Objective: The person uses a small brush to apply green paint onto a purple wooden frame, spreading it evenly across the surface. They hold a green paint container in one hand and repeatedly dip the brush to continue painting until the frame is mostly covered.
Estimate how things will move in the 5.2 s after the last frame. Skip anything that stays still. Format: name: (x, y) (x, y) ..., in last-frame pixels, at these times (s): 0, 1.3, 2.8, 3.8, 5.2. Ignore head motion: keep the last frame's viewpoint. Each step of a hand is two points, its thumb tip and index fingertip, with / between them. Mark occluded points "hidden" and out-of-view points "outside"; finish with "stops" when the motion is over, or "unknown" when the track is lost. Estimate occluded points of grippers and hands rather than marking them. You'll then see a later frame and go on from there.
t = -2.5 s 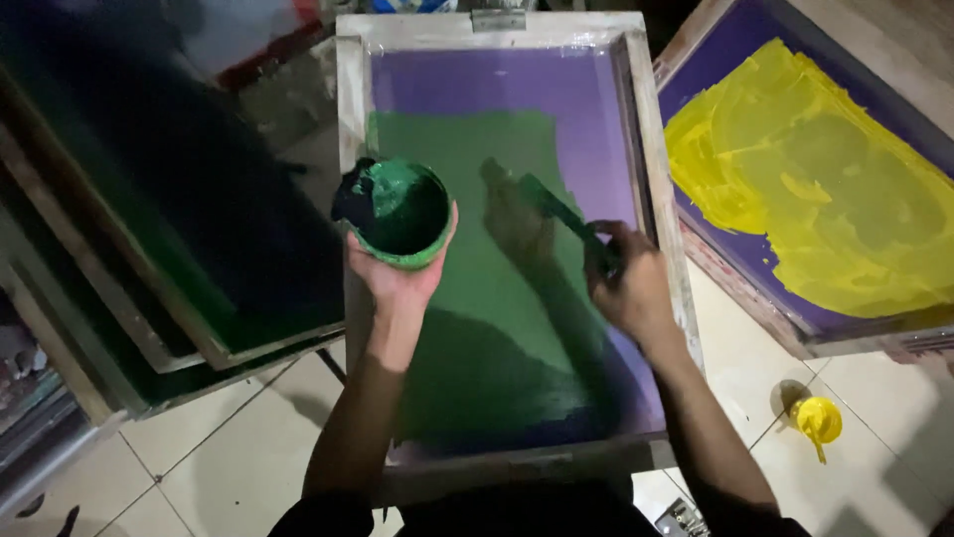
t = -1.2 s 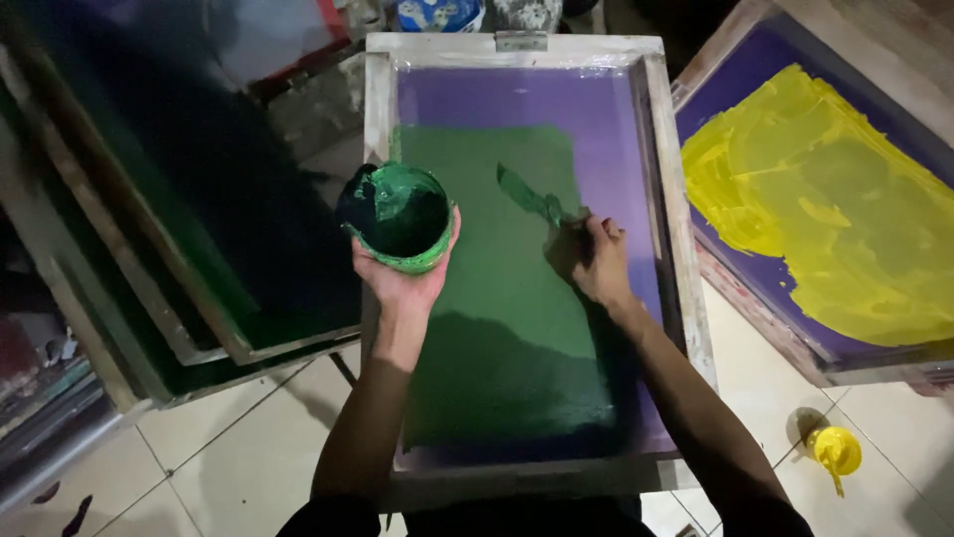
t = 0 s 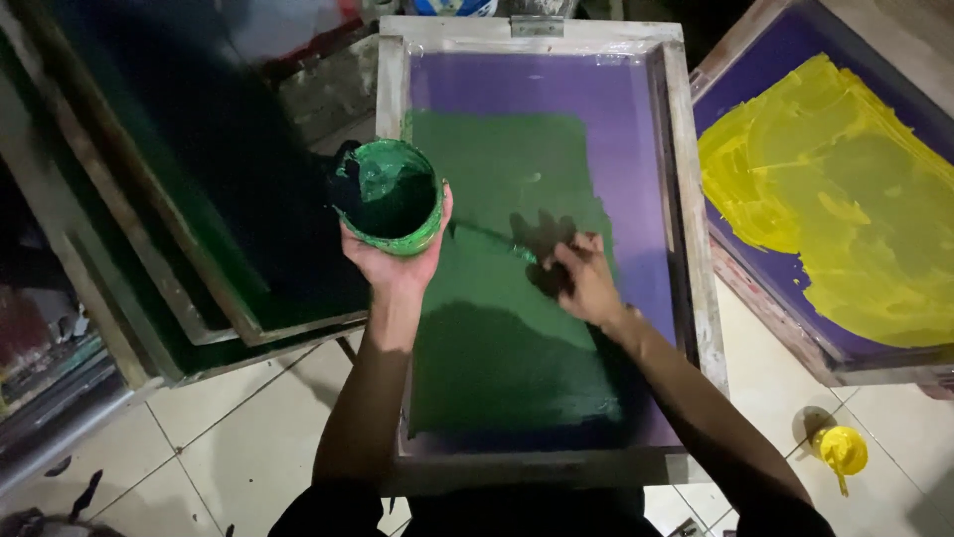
green paint container: (394, 197) (390, 200) (391, 204) (446, 212) (451, 215)
green-coated paint spatula (brush): (522, 252) (581, 168) (486, 151) (575, 260) (645, 275)
left hand: (342, 195)/(381, 181) (346, 203)/(390, 186) (339, 206)/(386, 189) (402, 216)/(423, 202) (409, 215)/(438, 201)
right hand: (563, 282)/(556, 270) (586, 201)/(620, 172) (476, 199)/(502, 162) (629, 315)/(632, 303) (658, 326)/(682, 283)

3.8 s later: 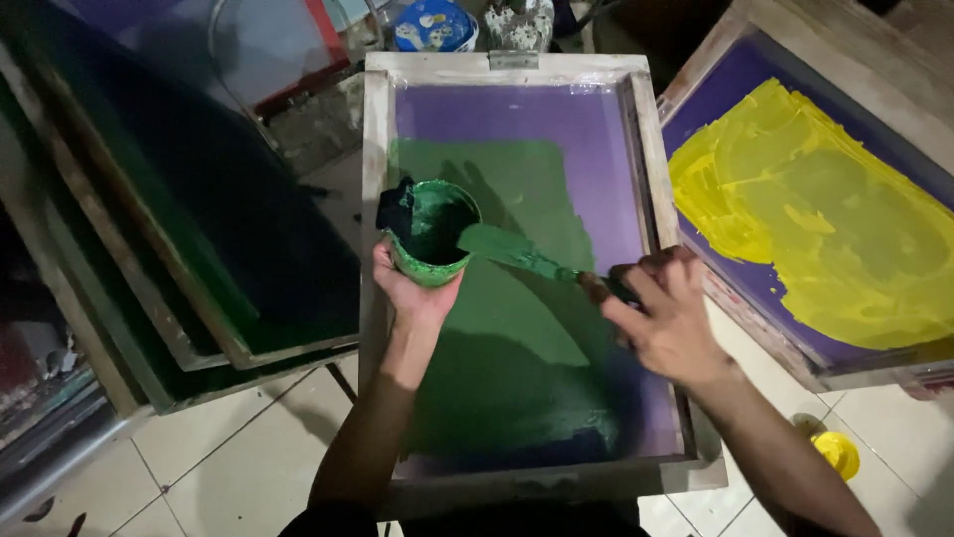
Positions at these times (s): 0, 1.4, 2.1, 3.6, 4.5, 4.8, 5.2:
green paint container: (434, 231) (439, 235) (430, 233) (458, 247) (449, 244) stops
green-coated paint spatula (brush): (558, 272) (628, 286) (617, 258) (620, 277) (616, 255) (611, 251) (603, 243)
left hand: (391, 237)/(411, 223) (399, 236)/(426, 221) (390, 234)/(415, 222) (413, 242)/(442, 227) (400, 238)/(434, 223) stops
right hand: (611, 321)/(614, 310) (644, 335)/(663, 293) (619, 306)/(634, 274) (632, 339)/(654, 299) (623, 310)/(646, 278) (610, 302)/(631, 273) (619, 294)/(638, 263)

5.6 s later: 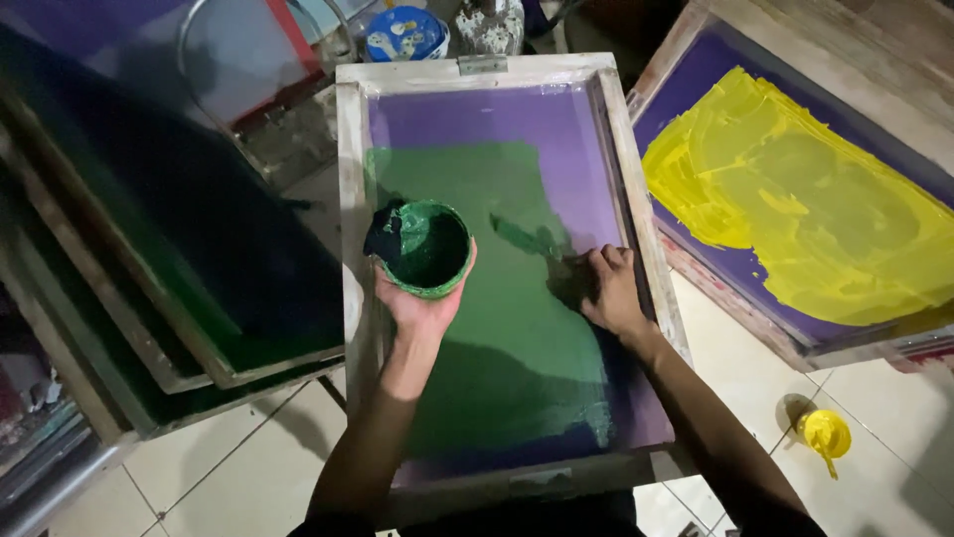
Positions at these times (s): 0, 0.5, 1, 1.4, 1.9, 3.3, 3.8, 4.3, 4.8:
green-coated paint spatula (brush): (555, 249) (564, 222) (576, 285) (590, 286) (553, 332) (615, 336) (584, 356) (561, 412) (633, 324)
right hand: (583, 301)/(588, 267) (574, 255)/(586, 236) (588, 349)/(604, 303) (602, 346)/(620, 309) (585, 401)/(589, 363) (635, 402)/(654, 361) (610, 432)/(616, 376) (590, 430)/(587, 427) (661, 381)/(671, 345)

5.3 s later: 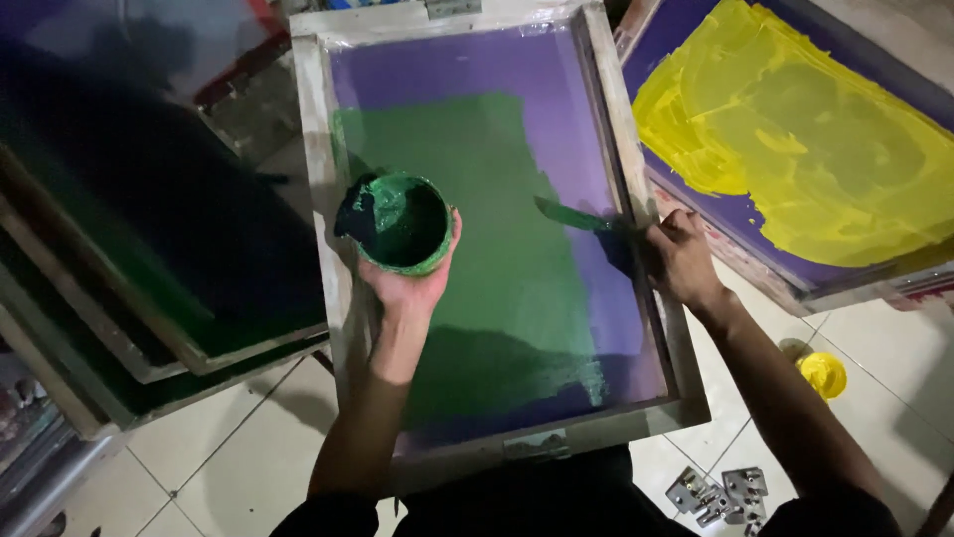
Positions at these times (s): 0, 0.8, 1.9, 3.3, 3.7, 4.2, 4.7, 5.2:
green-coated paint spatula (brush): (607, 225) (623, 281) (643, 353) (661, 380) (639, 348) (631, 339) (621, 378) (620, 320)
right hand: (647, 272)/(650, 246) (657, 314)/(667, 297) (687, 375)/(696, 374) (720, 385)/(707, 393) (681, 380)/(695, 367) (677, 394)/(688, 361) (669, 397)/(667, 397) (656, 382)/(668, 347)

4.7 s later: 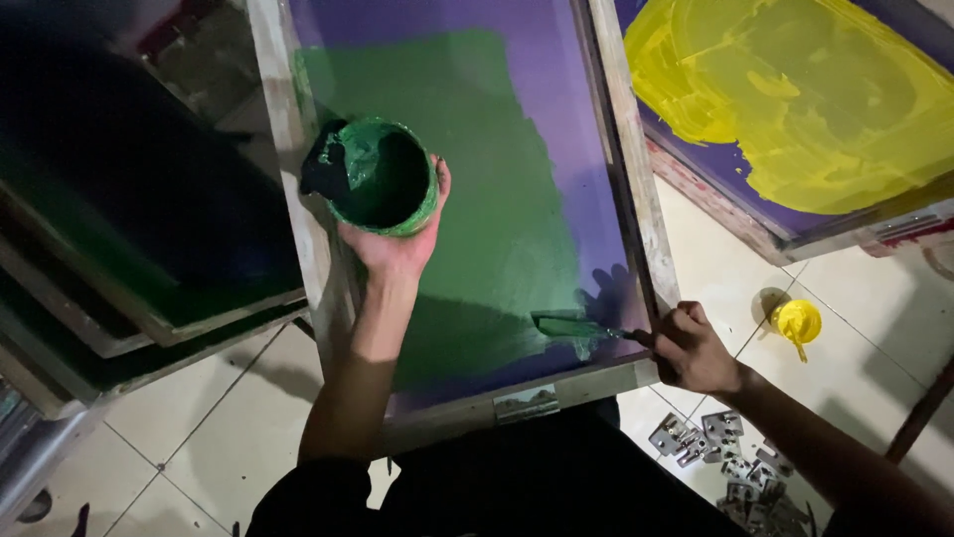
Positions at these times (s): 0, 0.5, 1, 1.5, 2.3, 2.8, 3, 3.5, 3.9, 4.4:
green-coated paint spatula (brush): (608, 331) (607, 274) (600, 342) (587, 275) (580, 258) (560, 335) (598, 243) (588, 270) (587, 279) (603, 293)
right hand: (655, 347)/(654, 347) (643, 333)/(655, 298) (634, 361)/(636, 346) (611, 326)/(617, 272) (610, 325)/(616, 279) (604, 317)/(604, 320) (630, 288)/(642, 261) (624, 291)/(632, 287) (623, 327)/(625, 296) (621, 345)/(622, 300)

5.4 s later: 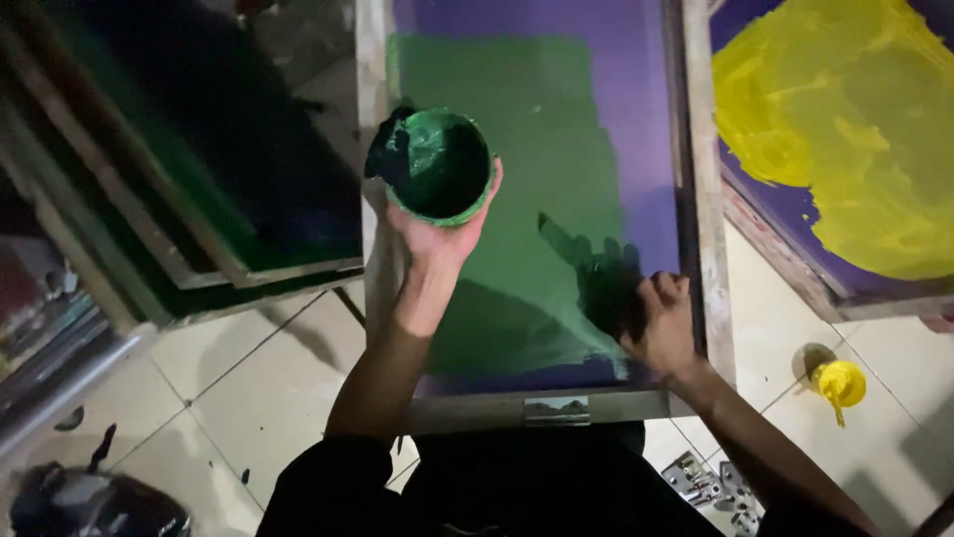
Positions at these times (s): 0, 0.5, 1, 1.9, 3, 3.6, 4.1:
green paint container: (438, 167) (425, 164) (414, 167) (489, 172) (363, 150) (333, 157) (336, 152)
green-coated paint spatula (brush): (596, 268) (560, 350) (617, 224) (602, 181) (594, 205) (487, 100) (467, 142)
left hand: (387, 166)/(431, 150) (370, 164)/(413, 145) (361, 160)/(405, 146) (432, 178)/(456, 164) (310, 165)/(342, 128) (296, 174)/(309, 151) (288, 165)/(315, 141)
right hand: (624, 337)/(638, 291) (576, 365)/(595, 365) (635, 289)/(651, 250) (619, 215)/(625, 213) (635, 230)/(629, 219) (502, 156)/(515, 96) (500, 171)/(497, 150)

